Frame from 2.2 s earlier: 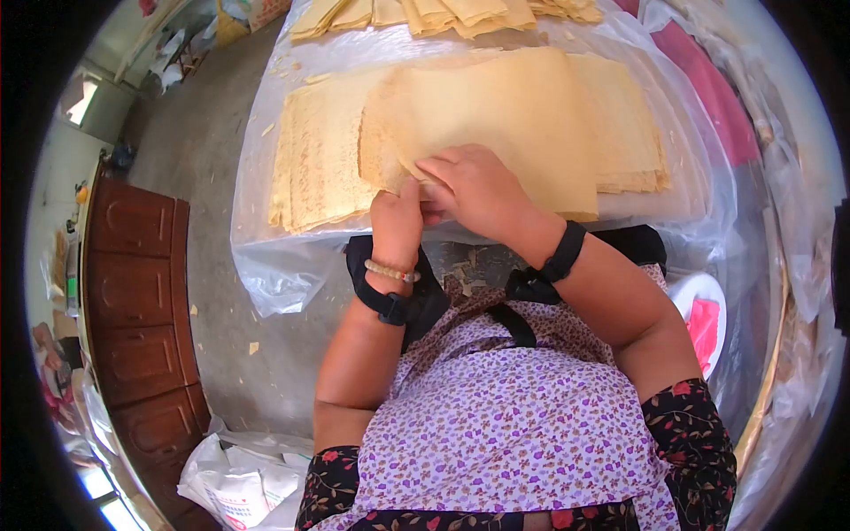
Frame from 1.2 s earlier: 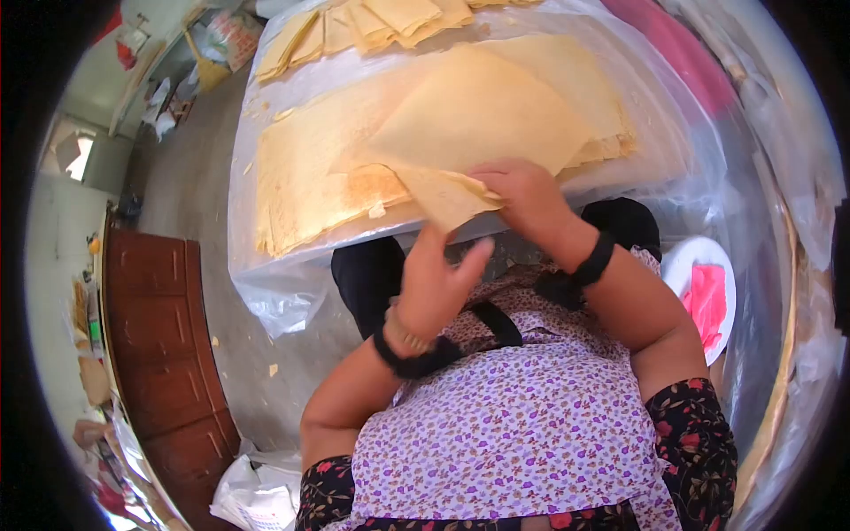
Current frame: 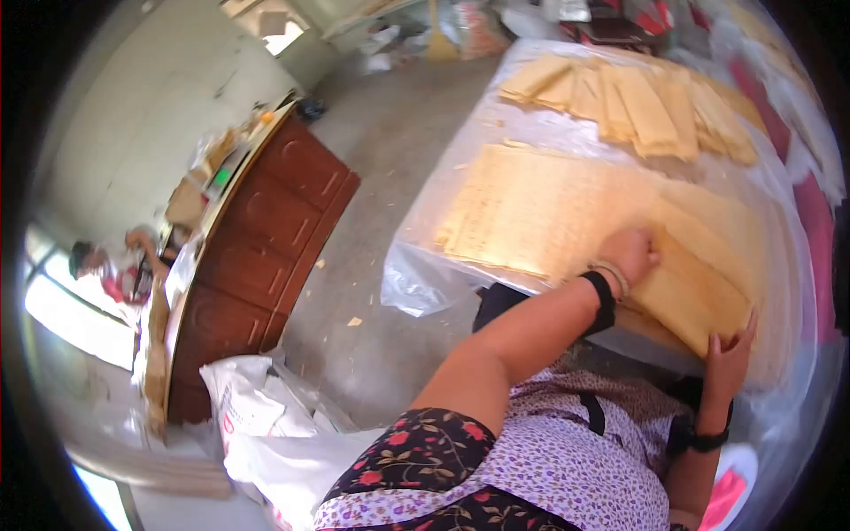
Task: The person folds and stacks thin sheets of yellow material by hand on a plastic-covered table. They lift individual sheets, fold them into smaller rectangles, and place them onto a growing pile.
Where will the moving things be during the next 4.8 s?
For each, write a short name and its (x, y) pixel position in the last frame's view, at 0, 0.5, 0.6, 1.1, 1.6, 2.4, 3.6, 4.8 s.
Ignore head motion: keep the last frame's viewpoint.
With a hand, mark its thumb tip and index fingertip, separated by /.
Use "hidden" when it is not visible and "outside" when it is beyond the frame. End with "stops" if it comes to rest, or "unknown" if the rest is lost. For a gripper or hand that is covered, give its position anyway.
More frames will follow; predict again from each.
thin yellow sheet: (691, 281) (703, 274) (696, 273) (676, 290) (667, 298) (661, 287) (644, 135) (644, 111)
thin yellow sheet: (578, 223) (578, 223) (578, 223) (578, 223) (578, 223) (578, 223) (578, 223) (669, 256)
left hand: (656, 259)/(646, 251) (673, 308)/(683, 278) (658, 328)/(676, 303) (615, 317)/(646, 297) (607, 302)/(630, 299) (626, 262)/(621, 266) (621, 132)/(615, 135) (726, 322)/(725, 315)
right hand: (716, 339)/(746, 306) (715, 361)/(716, 332) (719, 359)/(718, 337) (724, 346)/(721, 337) (713, 347)/(717, 338) (725, 310)/(724, 312) (726, 298)/(731, 279) (743, 350)/(744, 341)

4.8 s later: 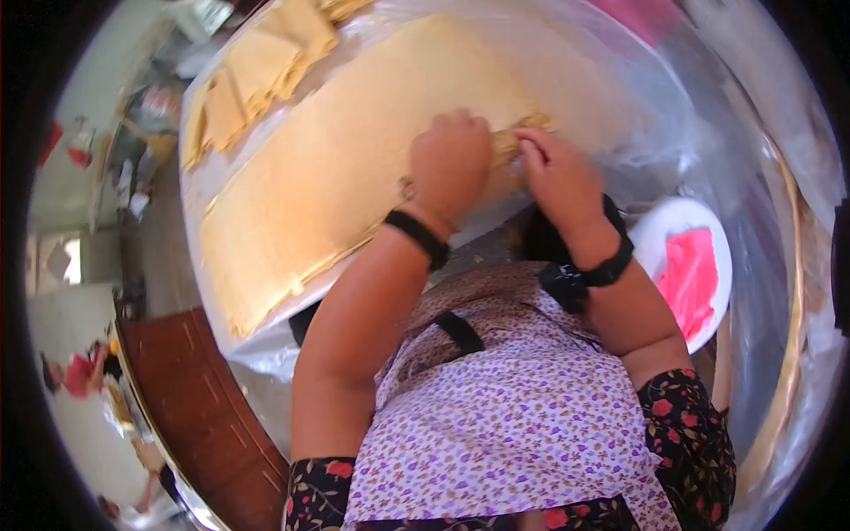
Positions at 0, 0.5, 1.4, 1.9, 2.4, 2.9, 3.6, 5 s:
thin yellow sheet: (365, 153) (370, 142) (298, 213) (267, 224) (252, 243) (239, 247) (221, 228) (452, 55)
left hand: (478, 141)/(469, 137) (478, 136)/(471, 131) (264, 300)/(253, 294) (252, 307)/(235, 302) (262, 317)/(245, 310) (247, 307)/(238, 303) (233, 278)/(233, 272) (412, 184)/(395, 145)
right hand: (528, 144)/(523, 134) (508, 147)/(506, 142) (470, 154)/(466, 143) (266, 296)/(251, 289) (235, 293)/(237, 287) (215, 276)/(219, 266) (202, 203)/(204, 191) unknown

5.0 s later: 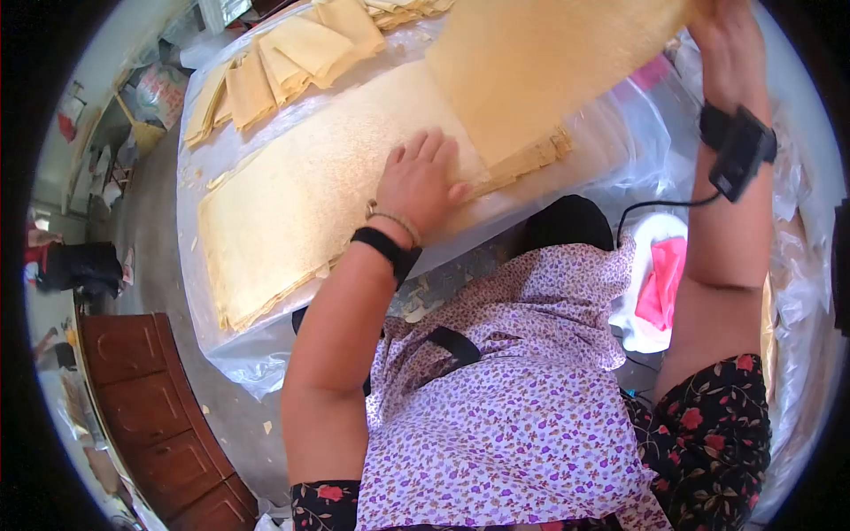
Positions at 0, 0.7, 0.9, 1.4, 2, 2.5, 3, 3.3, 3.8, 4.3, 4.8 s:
thin yellow sheet: (525, 73) (586, 121) (632, 98) (427, 133) (444, 107) (467, 111) (472, 103) (479, 97) (474, 99) (485, 95) (475, 97)
left hand: (459, 177)/(447, 141) (453, 79)/(450, 93) (429, 87)/(434, 98) (387, 175)/(412, 181) (389, 111)/(408, 118) (528, 180)/(514, 160) (541, 143)/(538, 134) (538, 137)/(533, 132) (528, 124)/(525, 123) (531, 120)/(529, 116) (525, 114)/(522, 111)

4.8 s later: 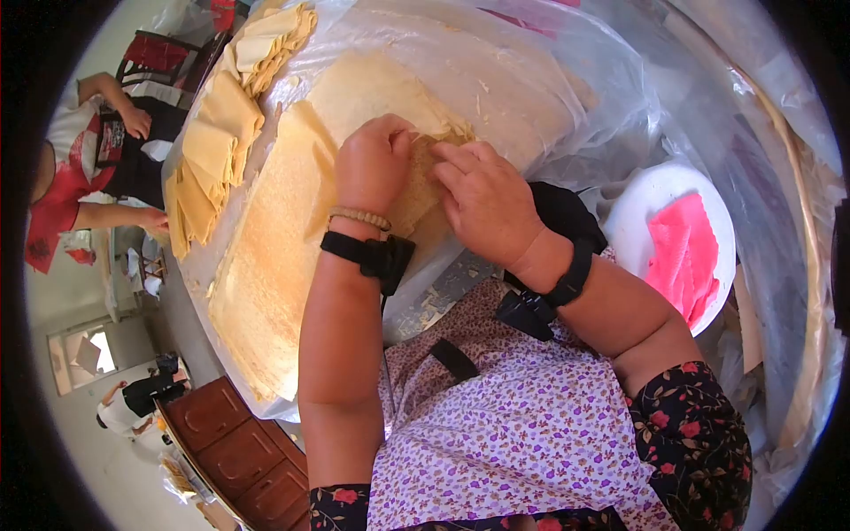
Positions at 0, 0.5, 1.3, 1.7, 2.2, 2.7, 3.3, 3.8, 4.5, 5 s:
thin yellow sheet: (323, 166) (323, 168) (311, 176) (297, 180) (307, 165) (291, 151) (296, 151) (293, 151) (298, 147) (287, 139)
left hand: (404, 132)/(403, 128) (410, 141)/(418, 131) (401, 163)/(391, 153) (367, 163)/(357, 166) (340, 203)/(336, 200) (327, 200)/(323, 182) (326, 198)/(325, 177) (277, 185)/(268, 184) (286, 210)/(274, 169) (359, 134)/(367, 111)
right hand: (451, 192)/(443, 175) (449, 196)/(441, 174) (452, 192)/(441, 174) (450, 199)/(427, 171) (438, 181)/(422, 149) (378, 149)/(376, 141) (357, 163)/(352, 157) (349, 138)/(348, 123) (390, 92)/(376, 89) (414, 119)/(404, 85)

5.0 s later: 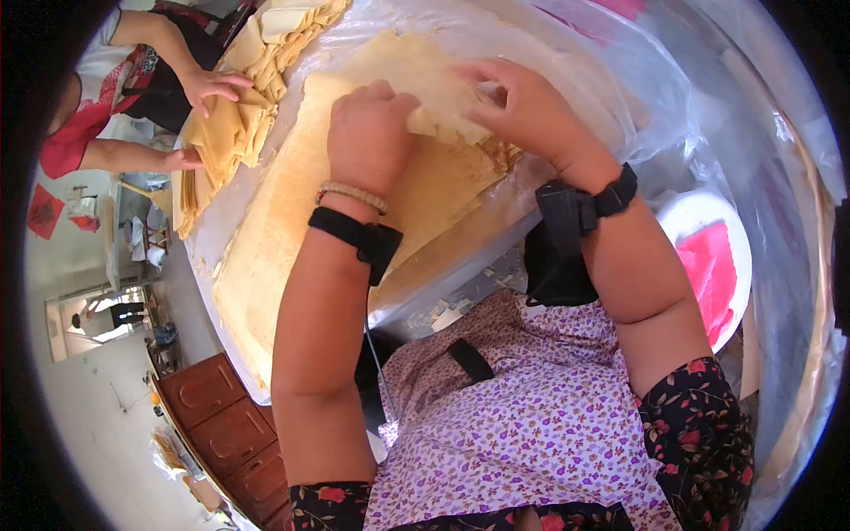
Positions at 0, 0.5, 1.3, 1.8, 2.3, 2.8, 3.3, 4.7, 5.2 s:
thin yellow sheet: (321, 119) (328, 118) (334, 110) (314, 120) (319, 117) (338, 80) (311, 84) (316, 235) (315, 269)
left hand: (401, 122)/(412, 98) (423, 120)/(438, 99) (432, 119)/(450, 101) (387, 89)/(407, 72) (428, 115)/(441, 84) (326, 71)/(331, 71) (266, 83)/(271, 82) (345, 352)/(315, 308) (295, 363)/(279, 368)
right hand: (466, 115)/(457, 77) (467, 112)/(466, 67) (468, 133)/(460, 68) (463, 136)/(459, 85) (458, 102)/(460, 97) (461, 108)/(468, 110) (403, 163)/(392, 127) (446, 104)/(449, 123) (470, 101)/(462, 116)

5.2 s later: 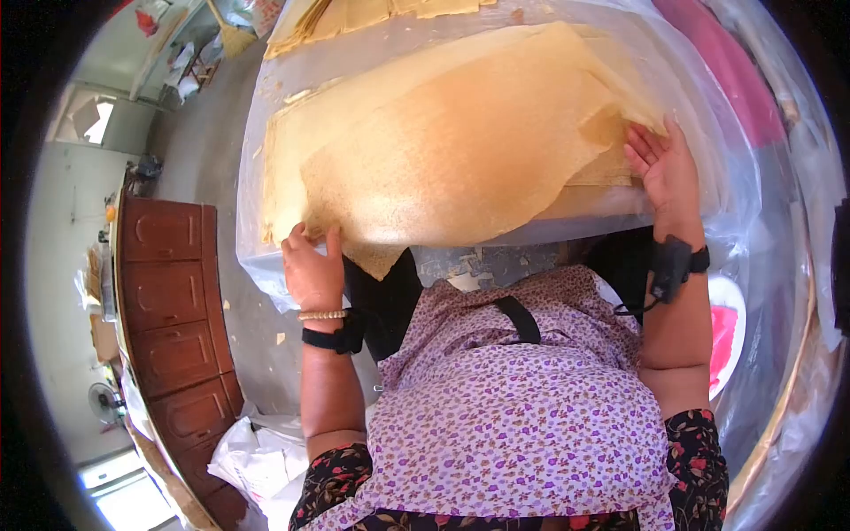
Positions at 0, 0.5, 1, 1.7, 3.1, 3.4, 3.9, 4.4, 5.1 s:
thin yellow sheet: (458, 139) (467, 137) (427, 144) (415, 133) (351, 169) (341, 170) (389, 128) (399, 150) (487, 156)
left hand: (333, 229)/(306, 226) (345, 234)/(343, 249) (257, 211)/(264, 215) (477, 199)/(482, 142) (304, 251)/(319, 259) (276, 247)/(273, 230) (435, 182)/(440, 162) (350, 158)/(333, 148) (408, 236)/(422, 174)
right hand: (663, 117)/(640, 121) (668, 122)/(648, 123) (662, 120)/(648, 125) (664, 52)/(640, 50) (422, 145)/(414, 108) (401, 184)/(386, 158) (435, 89)/(432, 74) (435, 194)/(424, 172) (562, 219)/(544, 204)

